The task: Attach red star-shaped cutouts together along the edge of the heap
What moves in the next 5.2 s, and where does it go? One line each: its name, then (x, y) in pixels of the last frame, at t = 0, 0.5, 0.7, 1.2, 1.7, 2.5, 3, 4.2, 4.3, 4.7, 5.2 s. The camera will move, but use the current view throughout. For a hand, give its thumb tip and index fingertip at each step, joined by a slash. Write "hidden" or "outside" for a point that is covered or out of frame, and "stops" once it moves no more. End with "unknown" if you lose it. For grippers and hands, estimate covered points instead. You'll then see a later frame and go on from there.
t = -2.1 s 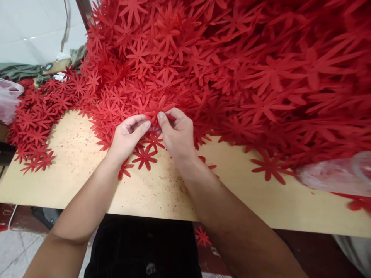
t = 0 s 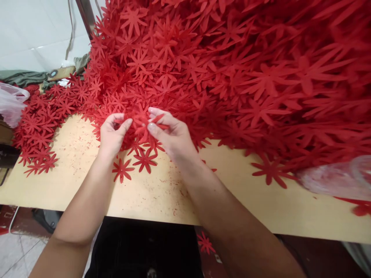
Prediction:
red star-shaped cutout stack: (143, 123) (142, 118) (154, 114) (147, 126) (140, 124) (144, 124) (138, 122) (146, 123) (144, 126) (149, 125) (145, 124)
left hand: (134, 118)/(123, 119) (133, 114)/(125, 121) (113, 111)/(107, 111) (152, 126)/(151, 123) (126, 114)/(127, 116) (146, 124)/(139, 121) (127, 116)/(119, 108) (108, 114)/(96, 102) (113, 114)/(101, 102) (154, 129)/(148, 126) (125, 114)/(119, 116)
right hand: (148, 122)/(150, 122) (149, 120)/(153, 129) (157, 116)/(159, 121) (145, 120)/(153, 134) (144, 126)/(151, 128) (141, 130)/(145, 124) (146, 125)/(148, 125) (147, 127)/(153, 121) (145, 127)/(150, 125) (148, 122)/(154, 132) (145, 123)/(151, 127)

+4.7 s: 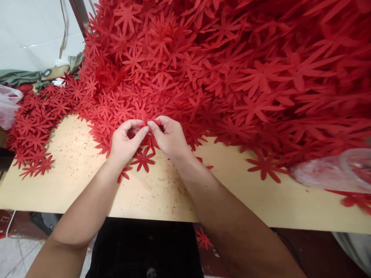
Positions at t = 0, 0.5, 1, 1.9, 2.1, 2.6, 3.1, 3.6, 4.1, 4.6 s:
red star-shaped cutout stack: (143, 159) (143, 159) (143, 159) (143, 159) (143, 159) (143, 159) (143, 159) (143, 159) (142, 155) (140, 128)
left hand: (151, 129)/(145, 126) (121, 114)/(116, 116) (136, 121)/(130, 120) (143, 122)/(136, 126) (143, 121)/(135, 127) (145, 125)/(137, 136) (145, 123)/(140, 129) (115, 118)/(106, 103) (145, 158)/(144, 155) (142, 130)/(141, 121)
right hand: (145, 122)/(151, 131) (142, 122)/(148, 126) (139, 128)/(142, 128) (140, 126)/(147, 125) (144, 127)/(148, 120) (139, 128)/(147, 127) (145, 120)/(152, 132) (146, 124)/(152, 118) (164, 111)/(171, 100) (137, 130)/(140, 123)

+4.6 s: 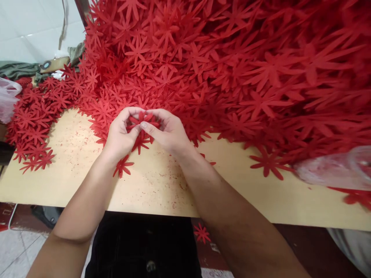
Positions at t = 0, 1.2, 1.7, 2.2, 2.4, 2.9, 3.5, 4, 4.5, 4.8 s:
red star-shaped cutout stack: (143, 122) (168, 111) (148, 115) (145, 114) (147, 118) (146, 119) (148, 120) (147, 124) (142, 117) (144, 118)
left hand: (144, 125)/(143, 115) (121, 108)/(114, 96) (151, 120)/(145, 120) (130, 113)/(124, 113) (129, 118)/(126, 118) (147, 119)/(144, 115) (148, 120)/(143, 117) (153, 122)/(146, 121) (134, 114)/(131, 114) (145, 117)/(134, 133)
right hand: (139, 124)/(142, 117) (167, 99)/(170, 106) (147, 114)/(159, 128) (153, 111)/(159, 115) (153, 108)/(162, 121) (147, 118)/(153, 113) (149, 117)/(157, 115) (145, 114)/(153, 124) (146, 118)/(152, 104) (142, 122)/(140, 116)

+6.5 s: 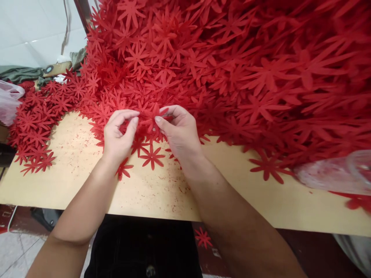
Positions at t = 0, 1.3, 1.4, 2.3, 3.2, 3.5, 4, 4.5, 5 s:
red star-shaped cutout stack: (152, 119) (145, 121) (147, 118) (155, 115) (147, 121) (146, 121) (148, 117) (143, 122) (164, 113)
left hand: (138, 119)/(138, 115) (146, 121)/(139, 120) (142, 118)/(135, 119) (132, 116)/(130, 108) (134, 116)/(129, 120) (143, 120)/(137, 123) (133, 114)/(127, 119) (144, 120)/(133, 131) (142, 117)/(135, 122)
right hand: (151, 116)/(159, 114) (142, 123)/(147, 124) (152, 114)/(157, 118) (152, 111)/(156, 121) (152, 115)/(159, 120) (147, 115)/(163, 129) (161, 107)/(162, 113) (139, 126)/(142, 128) (162, 107)/(168, 113)

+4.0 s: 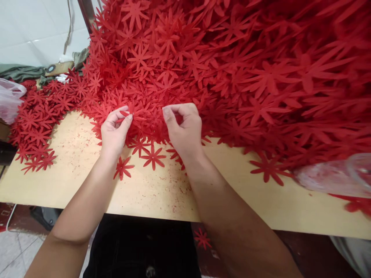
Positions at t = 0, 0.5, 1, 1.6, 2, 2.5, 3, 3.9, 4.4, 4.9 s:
red star-shaped cutout stack: (151, 117) (145, 122) (166, 114) hidden hidden hidden hidden hidden hidden hidden
red star-shaped cutout stack: hidden hidden hidden hidden hidden (57, 103) (74, 93) (160, 130) (162, 124) (163, 117)
left hand: (135, 114)/(129, 119) (146, 120)/(135, 131) (144, 118)/(137, 122) (138, 125)/(136, 118) (83, 113)/(77, 99) (69, 105)/(67, 104) (69, 89)/(71, 86) (156, 113)/(165, 121) (160, 117)/(155, 100) (164, 119)/(164, 107)
right hand: (164, 107)/(164, 114) (141, 126)/(145, 129) (165, 107)/(170, 113) (170, 114)/(178, 120) (169, 117)/(174, 104) (171, 114)/(167, 110) (163, 119)/(163, 109) (165, 112)/(144, 115) (153, 118)/(141, 128) (187, 91)/(158, 110)

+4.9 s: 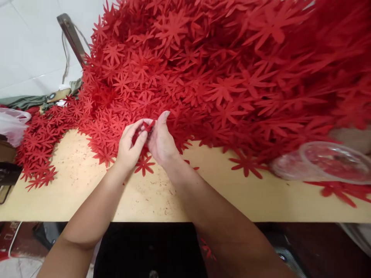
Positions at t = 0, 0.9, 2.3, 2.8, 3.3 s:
red star-shaped cutout stack: (145, 130) (141, 129) (133, 135) (139, 138) hidden
left hand: (145, 131)/(146, 121) (147, 131)/(146, 133) (124, 130)/(135, 125) (129, 133)/(140, 126) (146, 144)/(148, 142)
right hand: (157, 110)/(140, 124) (138, 125)/(141, 135) unknown

